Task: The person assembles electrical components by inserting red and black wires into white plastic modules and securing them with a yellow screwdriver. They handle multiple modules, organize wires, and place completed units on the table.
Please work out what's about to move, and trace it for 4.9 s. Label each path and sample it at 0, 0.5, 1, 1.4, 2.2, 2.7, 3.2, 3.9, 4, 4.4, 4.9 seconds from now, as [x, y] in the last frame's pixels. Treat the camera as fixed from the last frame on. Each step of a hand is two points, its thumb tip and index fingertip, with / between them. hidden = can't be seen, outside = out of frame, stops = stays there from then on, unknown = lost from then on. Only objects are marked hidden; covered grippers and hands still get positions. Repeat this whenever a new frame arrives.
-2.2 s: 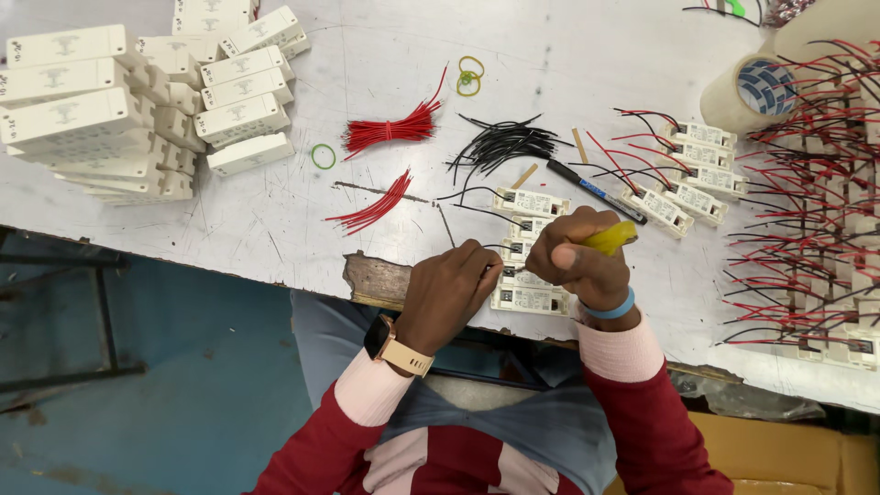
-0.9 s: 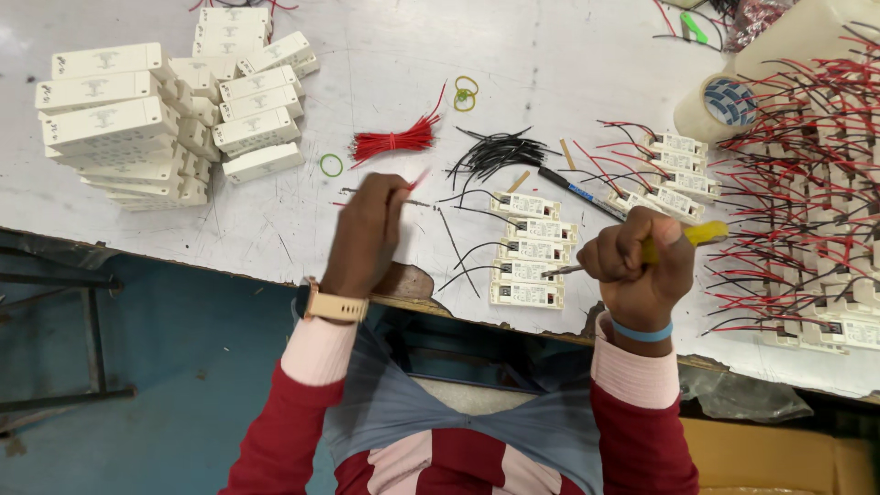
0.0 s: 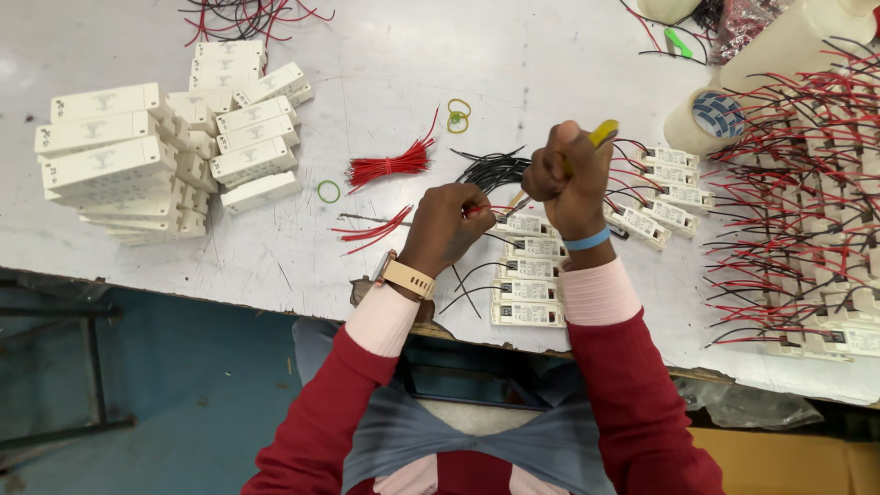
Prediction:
yellow screwdriver: [567, 165] [559, 167] [554, 170] [591, 185] [575, 210] [612, 215] [644, 248] [573, 226] [572, 225] [568, 225] [567, 229]
short red wire: [487, 210] [489, 214] [486, 210] [464, 204] stops
short red wire: hidden hidden hidden hidden hidden hidden [396, 202] [498, 261] stops
left hand: [490, 216]/[483, 212] [482, 211]/[475, 214] [490, 217]/[479, 216] [472, 218]/[474, 207] [502, 246]/[497, 242] [462, 221]/[454, 217] [393, 209]/[387, 209] [496, 261]/[488, 260] [496, 262]/[488, 259] [495, 260]/[489, 258] [501, 262]/[492, 265]
right hand: [572, 127]/[569, 170] [559, 129]/[567, 174] [546, 139]/[562, 179] [610, 156]/[591, 200] [566, 186]/[583, 223] [628, 189]/[611, 220] [683, 228]/[642, 261] [568, 198]/[579, 235] [566, 200]/[578, 237] [552, 206]/[574, 239] [554, 211]/[570, 244]

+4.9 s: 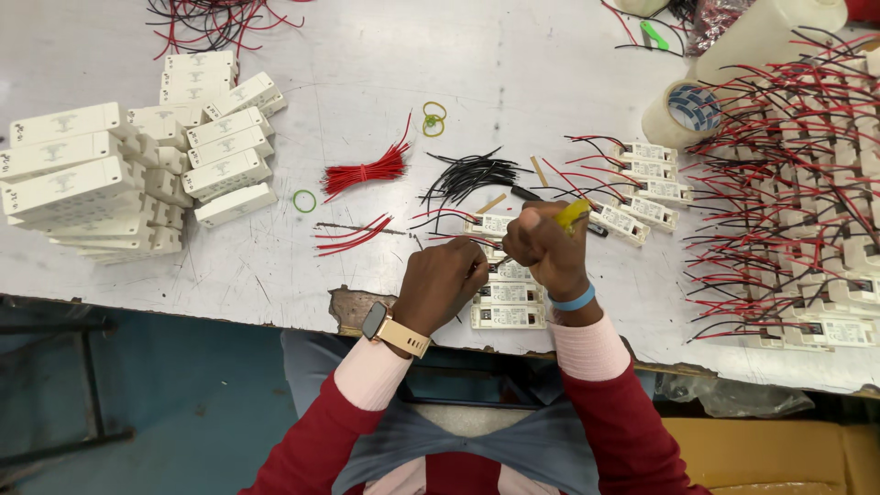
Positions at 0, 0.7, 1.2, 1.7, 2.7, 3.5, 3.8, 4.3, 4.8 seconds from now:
yellow screwdriver: [547, 231] [603, 255] [584, 258] [541, 245] [551, 245] [631, 309] [605, 287] [546, 268] [548, 273]
small bunch of loose red wires: [355, 237] [377, 229] [377, 236] [355, 243] [355, 243] [373, 234] [344, 240] stops
short red wire: [485, 265] [456, 257] stops
short red wire: hidden hidden hidden [466, 280] [477, 275] [447, 273] stops
left hand: [484, 266]/[475, 269] [370, 232]/[364, 231] [370, 231]/[367, 230] [466, 284]/[461, 278] [478, 278]/[469, 276] [373, 234]/[372, 232] [452, 307]/[456, 297] [468, 308]/[461, 299] [480, 308]/[471, 301]
right hand: [533, 213]/[552, 247] [623, 235]/[601, 267] [597, 239]/[584, 272] [532, 225]/[546, 261] [540, 229]/[555, 264] [641, 292]/[634, 329] [633, 268]/[597, 303] [531, 255]/[549, 295] [524, 261]/[548, 292]

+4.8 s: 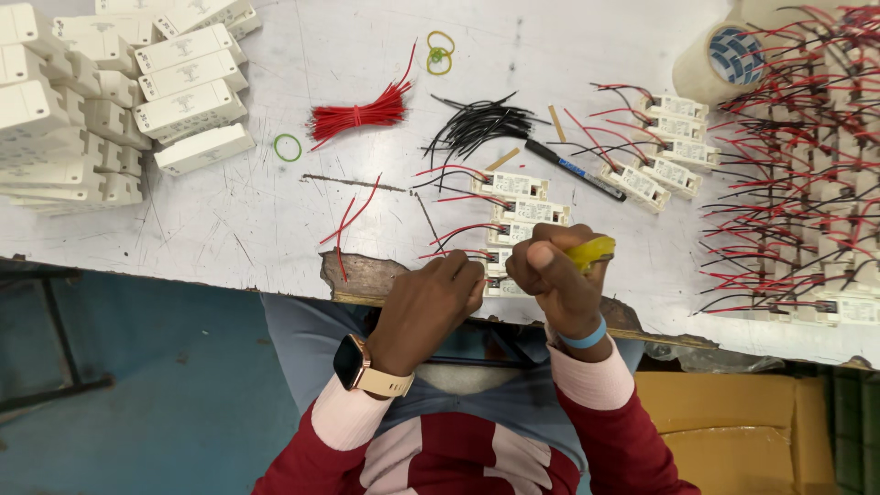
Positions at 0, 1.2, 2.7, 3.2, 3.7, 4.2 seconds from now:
yellow screwdriver: [567, 260] [574, 251] [520, 194] [543, 256] [592, 280] [575, 278]
short red wire: [481, 281] [482, 276] [460, 179] [483, 257] [469, 280] [463, 269]
left hand: [482, 289]/[473, 282] [485, 280]/[471, 279] [427, 218]/[444, 188] [466, 279]/[474, 268] [467, 303]/[463, 302] [469, 302]/[463, 297]
right hand: [544, 247]/[563, 278] [563, 234]/[570, 267] [496, 194]/[507, 170] [503, 264]/[523, 244] [660, 278]/[590, 293] [630, 287]/[577, 295]

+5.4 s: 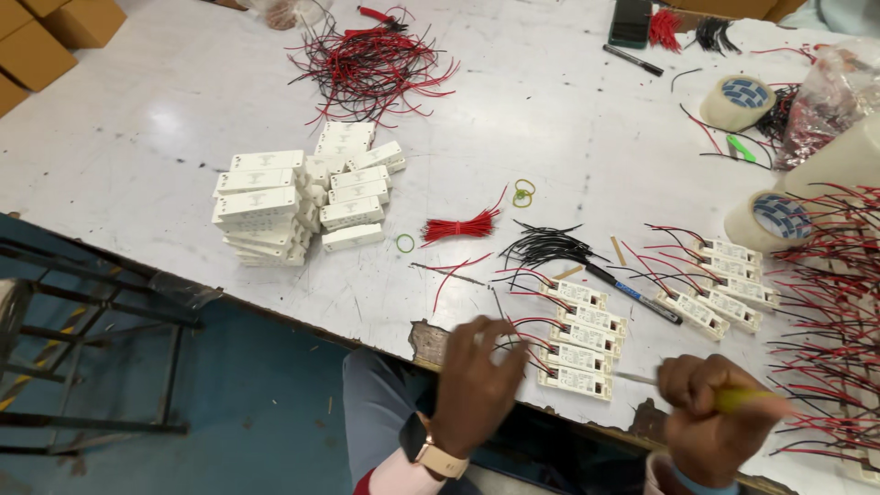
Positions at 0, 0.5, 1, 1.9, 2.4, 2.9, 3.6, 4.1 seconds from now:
yellow screwdriver: [708, 396] [655, 388] [656, 384] [686, 392] stops
set of three white plastic modules: [577, 359] [577, 359] [569, 359] [569, 373] [551, 367] [596, 371] outside outside
left hand: [517, 361]/[520, 346] [546, 404]/[557, 373] [559, 397]/[563, 337] [568, 416]/[573, 356] [535, 405]/[545, 338] [503, 337]/[494, 300] [521, 345]/[508, 314] [521, 342]/[508, 313]
right hand: [787, 409]/[701, 413] [615, 375]/[637, 359] [626, 380]/[627, 354] [587, 364]/[597, 346] [548, 409]/[548, 323] [590, 409]/[600, 319] outside outside

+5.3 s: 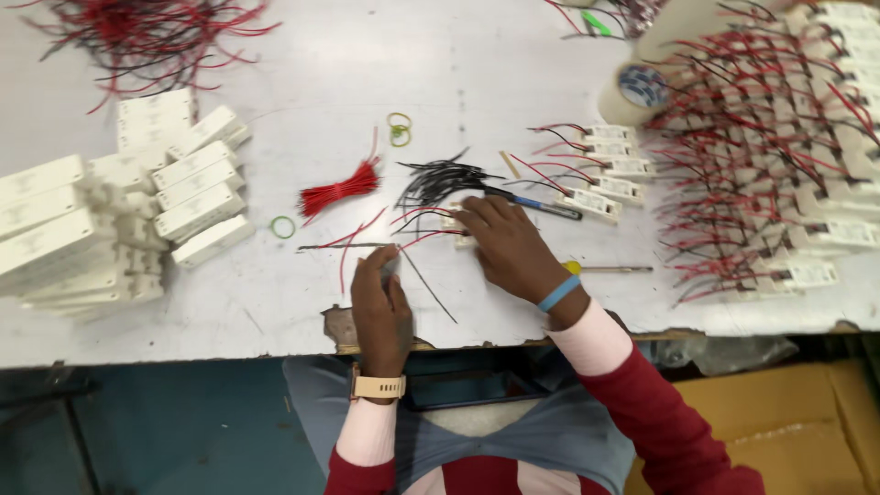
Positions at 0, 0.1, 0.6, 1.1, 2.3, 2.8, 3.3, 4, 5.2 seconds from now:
yellow screwdriver: [591, 269] [591, 269] [591, 269] [591, 269] [591, 269] [591, 269] [591, 269] [591, 269] [562, 267]
pair of white plastic modules: [472, 230] [474, 232] [793, 297] [842, 319] outside [841, 293] [841, 293] [837, 292] [818, 296]
left hand: [395, 276]/[390, 249] [392, 277]/[392, 248] [414, 281]/[408, 266] [417, 280]/[408, 269] [409, 275]/[397, 270] [416, 277]/[406, 270] [418, 282]/[408, 274] [427, 281]/[421, 269] [367, 283]/[364, 278]
right hand: [483, 250]/[454, 213] [480, 254]/[460, 209] [787, 305]/[856, 255] [847, 342]/[866, 294] outside [879, 275]/outside [856, 276]/outside [835, 275]/outside [532, 293]/[523, 272]

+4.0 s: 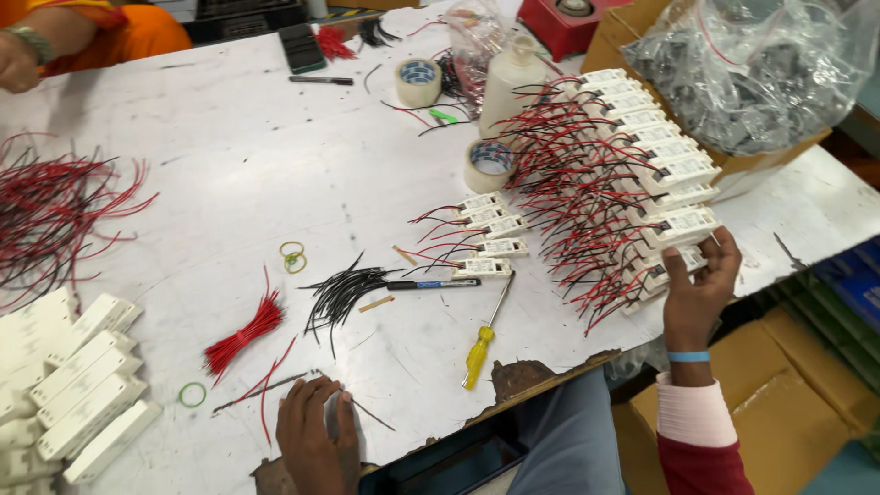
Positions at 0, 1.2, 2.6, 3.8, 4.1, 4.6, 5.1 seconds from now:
yellow screwdriver: [488, 330] [463, 332] [470, 331] [463, 331] [460, 343] stops
pair of white plastic modules: [674, 264] [657, 275] [657, 275] hidden hidden hidden hidden
small bunch of loose red wires: [265, 385] [266, 395] [286, 407] [271, 409] [262, 408] [249, 361] [249, 361]
left hand: [344, 396]/[334, 387] [280, 427]/[274, 423] [276, 429]/[275, 424] [268, 430]/[266, 417] [256, 431]/[252, 420] [110, 337]/[65, 318] [110, 388]/[51, 336]
right hand: [666, 251]/[715, 227] [442, 367]/[424, 352] [449, 364]/[438, 342] [439, 329]/[434, 317] [408, 380]/[407, 368] stops

